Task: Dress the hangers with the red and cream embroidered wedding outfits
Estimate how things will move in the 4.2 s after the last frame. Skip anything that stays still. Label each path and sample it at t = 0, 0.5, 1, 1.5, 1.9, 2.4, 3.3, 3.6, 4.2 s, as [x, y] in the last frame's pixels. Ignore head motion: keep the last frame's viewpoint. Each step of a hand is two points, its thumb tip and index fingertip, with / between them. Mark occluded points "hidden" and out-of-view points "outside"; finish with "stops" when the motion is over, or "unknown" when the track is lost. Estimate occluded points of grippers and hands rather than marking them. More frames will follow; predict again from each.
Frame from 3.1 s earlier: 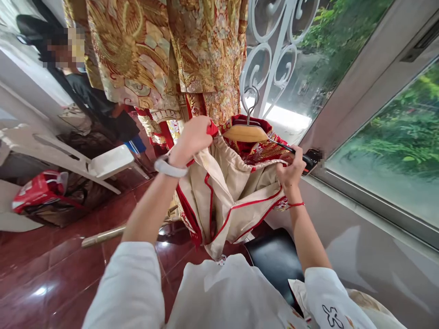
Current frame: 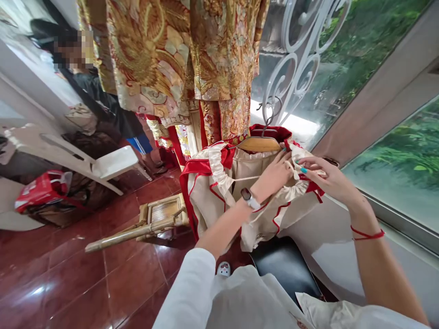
cream garment with red trim and drawstring: [244, 190] [259, 199] [260, 200] [252, 201] [252, 191] stops
left hand: [287, 175]/[294, 174] [218, 167]/[213, 167] [201, 117]/[196, 134] [240, 172]/[241, 167] [243, 216]/[237, 208] [245, 232]/[247, 233] [236, 233]/[239, 235] [252, 238]/[255, 238] [253, 243]/[252, 246]
right hand: [300, 172]/[295, 166] [286, 160]/[284, 144] [296, 164]/[281, 152] [288, 158]/[280, 143] [250, 214]/[245, 207] [252, 230]/[249, 226] [253, 234]/[252, 230] [256, 236]/[254, 233] [256, 240]/[254, 238]

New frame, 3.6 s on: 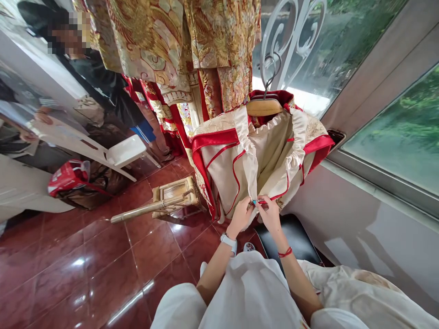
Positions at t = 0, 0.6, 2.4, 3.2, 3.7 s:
cream garment with red trim and drawstring: [255, 164] [256, 164] [264, 162] [257, 167] [256, 167]
left hand: [254, 206]/[257, 206] [255, 210]/[254, 212] [252, 203]/[254, 204] [259, 190]/[253, 184] [256, 180]/[262, 180]
right hand: [257, 203]/[256, 201] [257, 207]/[256, 206] [257, 192]/[260, 199] [264, 150]/[268, 160] [262, 145]/[269, 159]

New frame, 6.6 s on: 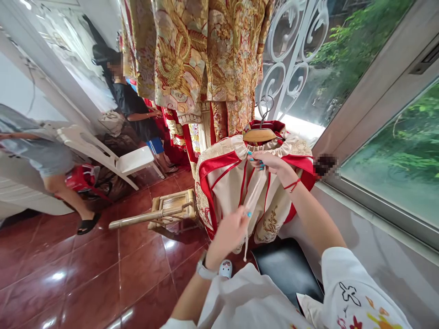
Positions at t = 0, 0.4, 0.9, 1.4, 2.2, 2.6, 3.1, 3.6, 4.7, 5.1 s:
left hand: [248, 210]/[248, 212] [237, 135]/[227, 144] [233, 132]/[230, 143] [212, 156]/[212, 153] [260, 184]/[256, 184] [264, 186]/[259, 202] [261, 189]/[250, 204] [257, 188]/[251, 199] [266, 157]/[270, 154] [222, 168]/[219, 175]
right hand: [243, 157]/[254, 161] [242, 160]/[252, 161] [251, 156]/[257, 155] [249, 167]/[259, 169] [248, 162]/[255, 163] unknown

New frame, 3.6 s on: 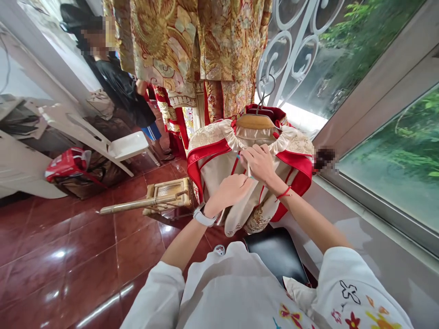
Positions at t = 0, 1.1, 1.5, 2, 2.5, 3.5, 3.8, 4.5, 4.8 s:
left hand: [250, 180]/[242, 192] [261, 147]/[266, 144] [211, 158]/[208, 164] [161, 184]/[158, 192] [242, 163]/[241, 153] [240, 142]/[233, 151] [239, 147]/[239, 146] [256, 143]/[263, 139] [255, 142]/[257, 143]
right hand: [241, 157]/[239, 156] [261, 158]/[257, 161] [280, 157]/[270, 159] [283, 147]/[280, 149] [275, 156]/[270, 151] [277, 142]/[274, 151] [276, 155]/[273, 152] [255, 142]/[253, 145] [260, 141]/[258, 146]

